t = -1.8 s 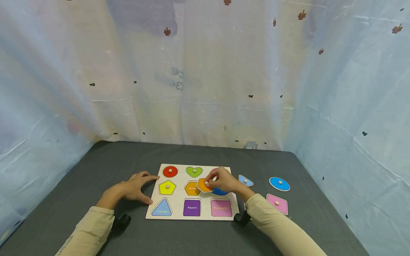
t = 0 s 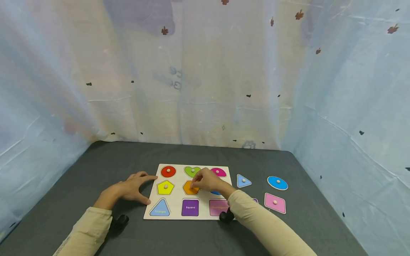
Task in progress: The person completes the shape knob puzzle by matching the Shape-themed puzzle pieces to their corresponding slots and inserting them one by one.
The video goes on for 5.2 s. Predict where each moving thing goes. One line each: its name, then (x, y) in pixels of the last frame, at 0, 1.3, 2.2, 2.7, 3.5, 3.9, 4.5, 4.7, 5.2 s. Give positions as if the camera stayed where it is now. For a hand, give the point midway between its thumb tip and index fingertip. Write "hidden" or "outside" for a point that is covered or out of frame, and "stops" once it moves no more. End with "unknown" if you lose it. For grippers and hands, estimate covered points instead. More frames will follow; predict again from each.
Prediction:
blue oval puzzle piece: (277, 183) (277, 183) (277, 183) (278, 183) (277, 183) (275, 180) (269, 178) (266, 178) (258, 179)
right hand: (189, 187) (228, 170) (263, 173) (275, 181) (276, 183) (274, 180) (266, 178) (263, 178) (255, 179)

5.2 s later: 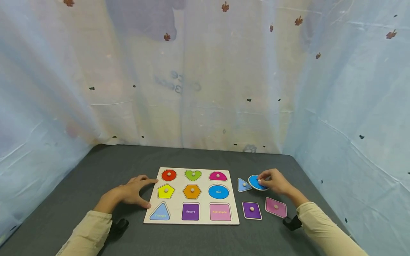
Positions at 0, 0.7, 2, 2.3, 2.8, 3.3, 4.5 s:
blue oval puzzle piece: (259, 183) (248, 185) (225, 186) (222, 188) (219, 190) stops
right hand: (256, 182) (245, 185) (222, 185) (219, 187) (216, 190) (215, 191) (233, 179)

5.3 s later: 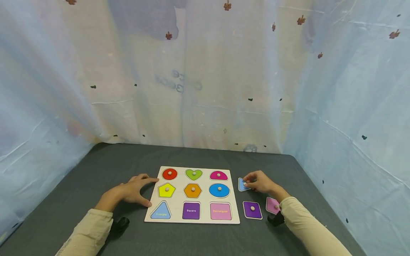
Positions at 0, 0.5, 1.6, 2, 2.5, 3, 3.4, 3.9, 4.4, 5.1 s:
light blue triangle puzzle piece: (244, 185) (244, 185) (237, 182) (231, 183) (227, 185) (221, 186) (216, 187) (208, 190) (200, 192) (189, 198)
right hand: (242, 184) (242, 185) (235, 182) (230, 184) (226, 185) (220, 187) (214, 189) (206, 192) (198, 193) (187, 199)

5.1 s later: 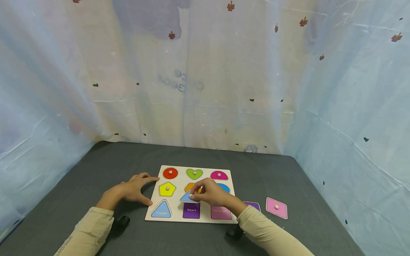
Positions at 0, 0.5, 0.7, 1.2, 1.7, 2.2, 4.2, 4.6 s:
light blue triangle puzzle piece: (190, 197) (182, 201) (178, 203) (167, 207) (162, 210) stops
right hand: (187, 199) (179, 203) (175, 204) (166, 209) (160, 211) (159, 211) (237, 200) (248, 205)

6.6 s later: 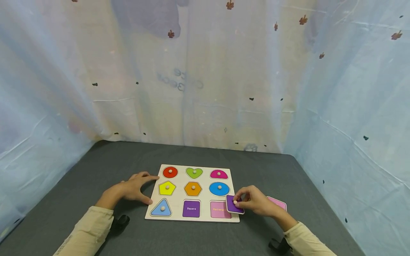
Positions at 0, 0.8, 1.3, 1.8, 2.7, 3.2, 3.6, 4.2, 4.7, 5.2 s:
purple square puzzle piece: (235, 204) (215, 205) (201, 206) (192, 208) stops
right hand: (232, 205) (211, 206) (197, 207) (188, 208) (188, 208) (187, 209) (194, 204) (208, 199) (224, 198) (239, 198)

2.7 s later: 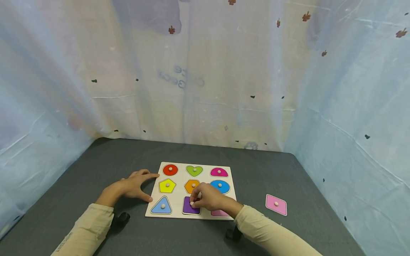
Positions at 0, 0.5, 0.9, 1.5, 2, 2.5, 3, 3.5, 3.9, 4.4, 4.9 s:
right hand: (188, 206) (187, 207) (194, 203) (208, 198) (224, 196) (239, 196) (254, 198) (264, 198) (271, 200) (274, 206) (273, 204)

